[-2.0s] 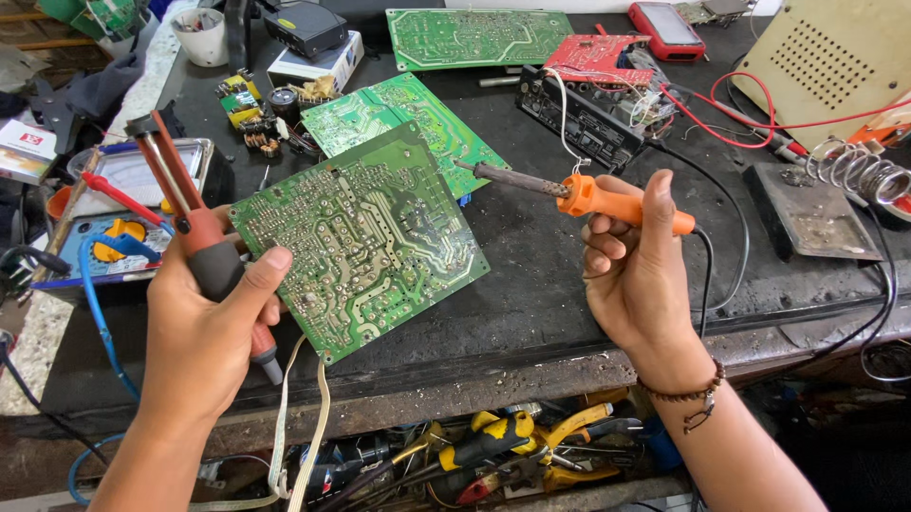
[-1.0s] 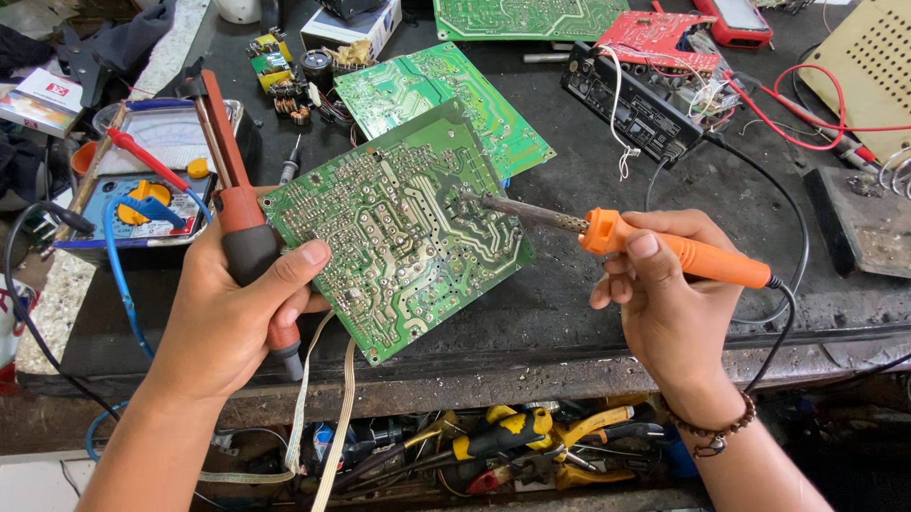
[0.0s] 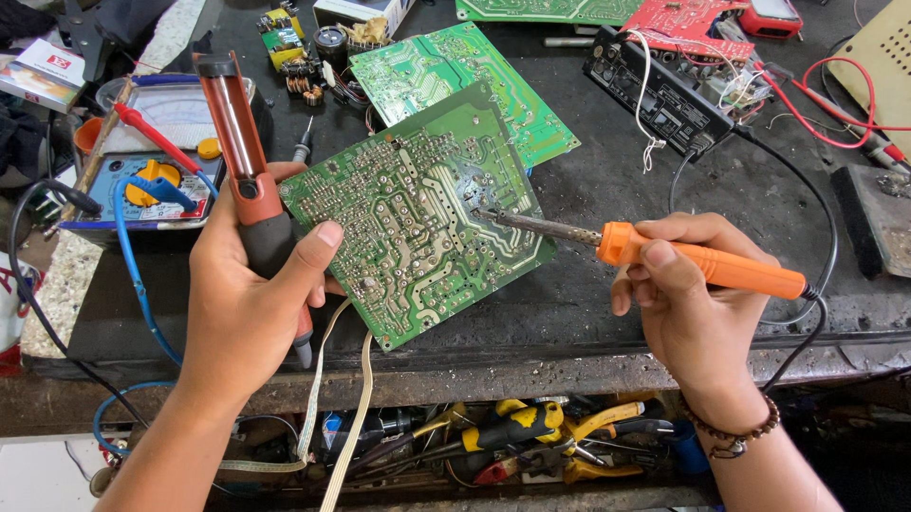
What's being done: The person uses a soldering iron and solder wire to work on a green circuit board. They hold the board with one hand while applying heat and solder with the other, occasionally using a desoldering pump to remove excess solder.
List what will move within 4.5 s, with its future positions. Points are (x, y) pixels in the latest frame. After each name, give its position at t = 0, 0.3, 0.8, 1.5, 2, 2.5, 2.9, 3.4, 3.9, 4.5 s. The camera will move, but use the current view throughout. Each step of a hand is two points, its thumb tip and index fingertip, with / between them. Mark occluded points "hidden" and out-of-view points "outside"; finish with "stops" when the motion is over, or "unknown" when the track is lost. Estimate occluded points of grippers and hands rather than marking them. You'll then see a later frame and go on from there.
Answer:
orange soldering iron: (622, 245) (620, 243) (618, 244) (614, 244) (615, 237) (617, 237) (616, 238) (620, 185) (614, 132) (598, 125)
red and black desoldering pump: (258, 206) (258, 206) (262, 206) (259, 197) (258, 201) (253, 202) (261, 201) (273, 197) stops
right hand: (655, 245)/(642, 243) (654, 244)/(643, 241) (650, 245)/(642, 243) (643, 242)/(643, 250) (641, 239)/(642, 241) (646, 241)/(641, 236) (643, 247)/(645, 237) (648, 193)/(641, 177) (636, 103)/(629, 113) (628, 117)/(597, 111)

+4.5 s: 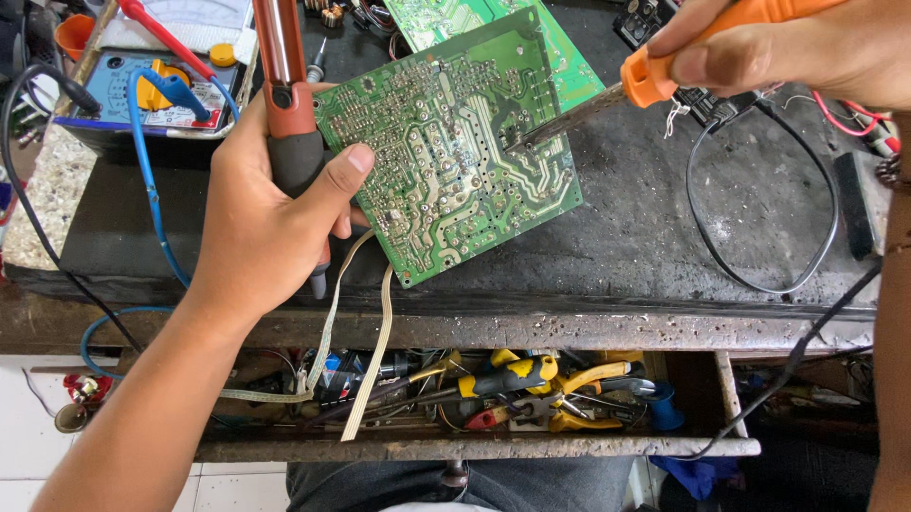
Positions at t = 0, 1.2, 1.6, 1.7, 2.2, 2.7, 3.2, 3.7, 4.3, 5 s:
orange soldering iron: (648, 77) (652, 162) (642, 166) (638, 168) (622, 175) (668, 151) (650, 152) (654, 155) (667, 158) (662, 161)
dark green circuit board with ribbon cables: (448, 148) (471, 194) (488, 173) (497, 162) stops
red and black desoldering pump: (290, 114) (329, 165) (361, 306) (372, 360) (399, 479) (433, 426) stops
yellow and black screwdriver: (504, 380) (504, 380) (504, 380) (504, 380) (504, 380) (504, 380) (533, 370) hidden hidden (498, 364)
left hand: (364, 153)/(336, 93) (367, 173)/(337, 161) unknown
right hand: (682, 70)/(648, 61) (695, 161)/(714, 182) unknown

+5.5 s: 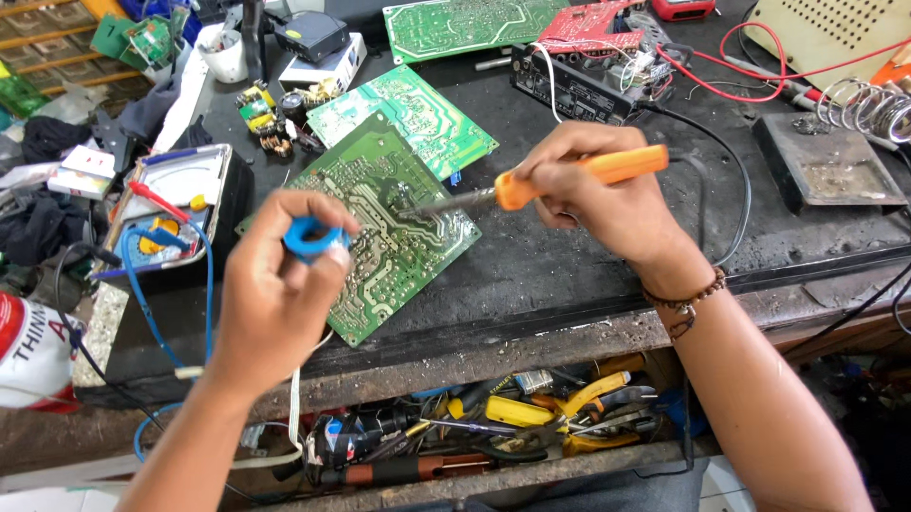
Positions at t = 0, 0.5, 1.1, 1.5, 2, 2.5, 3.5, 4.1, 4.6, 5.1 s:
orange soldering iron: (515, 189) (495, 207) (466, 218) (524, 162) (516, 195) (513, 195) (505, 188) (493, 169) (490, 166) (489, 161)
blue spool of solder wire: (315, 239) (369, 320) (336, 305) (310, 288) (312, 266) (316, 267) (319, 272) (318, 270) (321, 270) (326, 269)
left hand: (342, 258)/(344, 232) (407, 319)/(393, 323) (390, 299)/(390, 292) (361, 257)/(353, 265) (360, 234)/(355, 250) (360, 234)/(355, 252) (363, 237)/(354, 263) (360, 236)/(355, 260) (364, 237)/(356, 259) (370, 239)/(358, 258)
right hand: (544, 165)/(539, 177) (461, 286)/(478, 274) (454, 263)/(460, 265) (641, 180)/(552, 176) (545, 157)/(570, 195) (543, 148)/(570, 192) (520, 151)/(554, 183) (502, 126)/(542, 160) (497, 124)/(536, 156) (491, 118)/(534, 148)

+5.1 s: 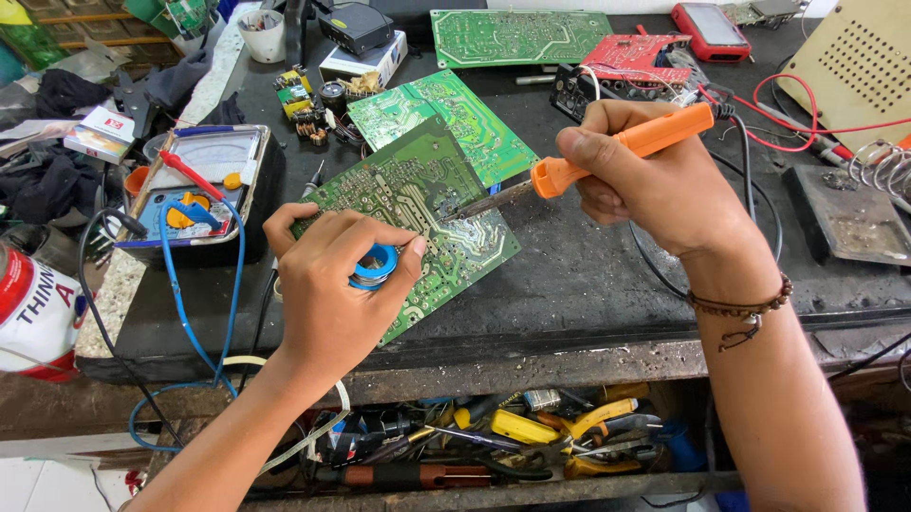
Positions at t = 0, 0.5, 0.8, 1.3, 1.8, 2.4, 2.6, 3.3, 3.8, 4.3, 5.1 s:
blue spool of solder wire: (372, 265) (341, 324) (391, 438) hidden hidden (440, 455) (446, 455) hidden hidden hidden hidden
left hand: (419, 240)/(405, 257) (408, 305)/(395, 311) (420, 459)/(410, 462) (427, 444)/(413, 446) (424, 467)/(450, 425) (443, 480)/(446, 456) (460, 485)/(450, 465) (396, 450)/(446, 427) (427, 468)/(466, 430) (414, 458)/(418, 470) (432, 478)/(446, 443)

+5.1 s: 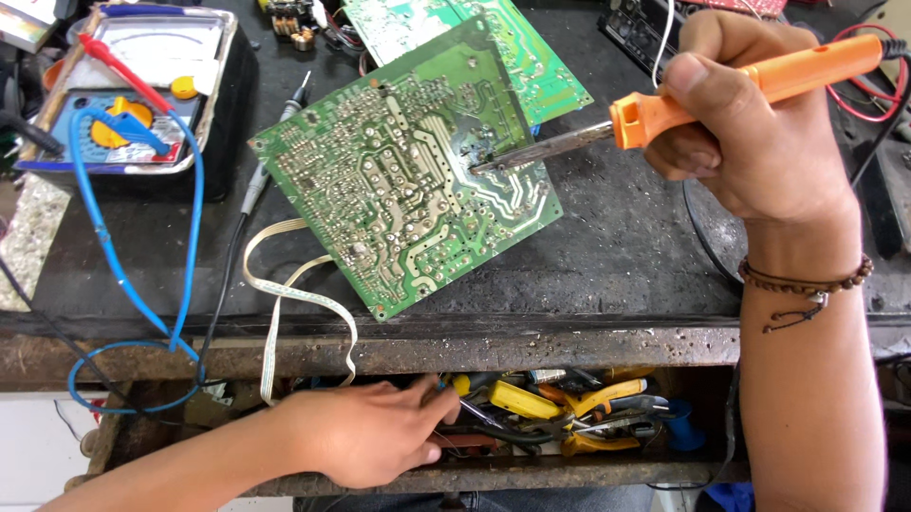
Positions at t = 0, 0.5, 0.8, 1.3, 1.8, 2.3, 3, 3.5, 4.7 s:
blue spool of solder wire: hidden hidden hidden hidden (438, 408) (430, 401) (429, 393) (431, 385) (367, 210)
left hand: (435, 459)/(448, 416) (452, 450)/(442, 397) (440, 444)/(407, 428) (444, 452)/(441, 392) (431, 440)/(423, 416) (431, 456)/(412, 430) (441, 449)/(420, 434) (373, 438)/(463, 381) (410, 197)/(410, 195)
right hand: (671, 62)/(705, 109) (678, 58)/(711, 107) (677, 55)/(714, 108) (687, 29)/(684, 97) (695, 19)/(671, 90) (689, 24)/(668, 87) (678, 32)/(667, 89) (678, 77)/(700, 115) (673, 41)/(698, 110)

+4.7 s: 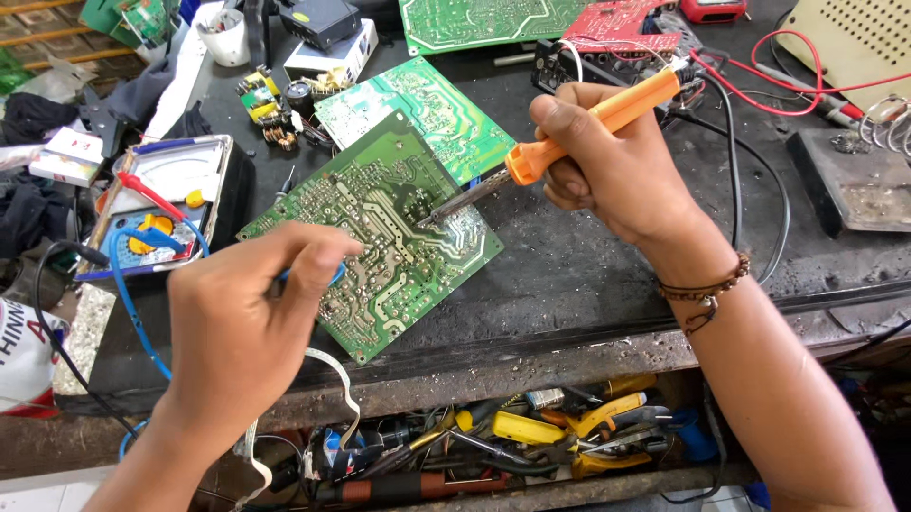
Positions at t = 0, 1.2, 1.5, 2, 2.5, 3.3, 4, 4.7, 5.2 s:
red and black desoldering pump: (420, 485) (420, 485) (420, 485) (420, 485) (420, 485) (420, 485) (420, 485) (420, 485) (405, 504)
blue spool of solder wire: (316, 273) (352, 264) (355, 261) (330, 349) (413, 464) (419, 446) (424, 431) (424, 449) (424, 449)
left hand: (341, 259)/(354, 256) (406, 228)/(378, 245) (411, 226)/(381, 244) (398, 335)/(377, 354) (370, 458)/(379, 479) (419, 472)/(428, 472) (380, 481)/(445, 459) (381, 485)/(363, 490) (424, 508)/(404, 510)
right hand: (535, 107)/(574, 152) (537, 109)/(579, 153) (536, 110)/(578, 152) (537, 116)/(578, 159) (560, 132)/(590, 163) (541, 109)/(557, 142) (535, 122)/(562, 157) (564, 132)/(592, 174) (555, 132)/(579, 161)

